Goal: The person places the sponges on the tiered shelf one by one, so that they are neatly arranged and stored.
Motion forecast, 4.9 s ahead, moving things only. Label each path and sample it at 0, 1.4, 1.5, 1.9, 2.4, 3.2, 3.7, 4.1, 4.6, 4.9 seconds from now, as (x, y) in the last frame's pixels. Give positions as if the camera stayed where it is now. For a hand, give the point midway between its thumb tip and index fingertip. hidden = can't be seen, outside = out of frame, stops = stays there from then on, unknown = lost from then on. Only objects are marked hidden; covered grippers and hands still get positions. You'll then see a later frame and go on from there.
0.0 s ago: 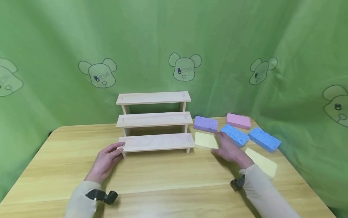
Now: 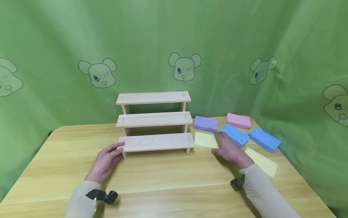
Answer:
pale yellow sponge: (207, 141) (212, 131) (213, 131) (215, 128) (211, 125) (201, 120) (195, 116) (188, 113) (182, 114) (179, 113)
right hand: (221, 140) (226, 131) (226, 130) (228, 126) (226, 124) (215, 119) (209, 116) (202, 112) (196, 112) (194, 111)

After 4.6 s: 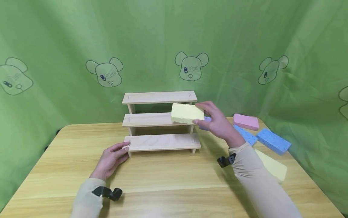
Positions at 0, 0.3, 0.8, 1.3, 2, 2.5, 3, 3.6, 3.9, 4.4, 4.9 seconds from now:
pale yellow sponge: (188, 114) (185, 113) (180, 112) (175, 111) (170, 107) (165, 105) (161, 100) (159, 97) (158, 96) (155, 94) (152, 94)
right hand: (202, 113) (200, 111) (195, 111) (190, 109) (186, 106) (181, 103) (177, 99) (174, 96) (174, 95) (169, 93) (167, 92)

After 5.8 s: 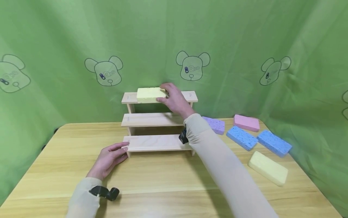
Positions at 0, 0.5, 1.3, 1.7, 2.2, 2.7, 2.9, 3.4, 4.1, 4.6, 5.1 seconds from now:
right hand: (167, 93) (171, 93) (190, 101) (200, 104) (212, 107) (220, 110) (221, 112) (224, 116) (224, 122) (224, 126) (225, 126)

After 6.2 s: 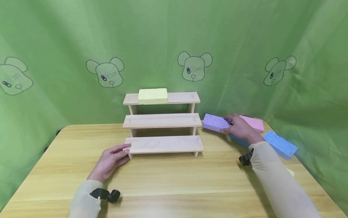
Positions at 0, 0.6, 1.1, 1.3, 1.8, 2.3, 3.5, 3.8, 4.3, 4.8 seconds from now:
purple sponge: (216, 124) (219, 122) (221, 120) (222, 119) (224, 116) (225, 114) (220, 106) (219, 105) (213, 102) (209, 100)
right hand: (230, 124) (232, 122) (235, 121) (236, 119) (239, 116) (240, 114) (236, 107) (235, 105) (229, 103) (224, 100)

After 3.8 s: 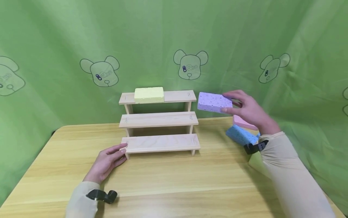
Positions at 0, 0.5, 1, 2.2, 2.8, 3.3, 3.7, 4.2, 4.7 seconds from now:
purple sponge: (215, 103) (209, 100) (205, 98) (191, 94) (188, 93) stops
right hand: (231, 103) (225, 101) (220, 98) (207, 94) (203, 93) (201, 93) (200, 93) (206, 92) (214, 96)

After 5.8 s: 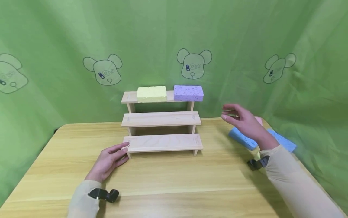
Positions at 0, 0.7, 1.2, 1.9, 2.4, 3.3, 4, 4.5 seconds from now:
right hand: (231, 111) (240, 120) (248, 125) (252, 132) (254, 137) (257, 141) (259, 138) (256, 135)

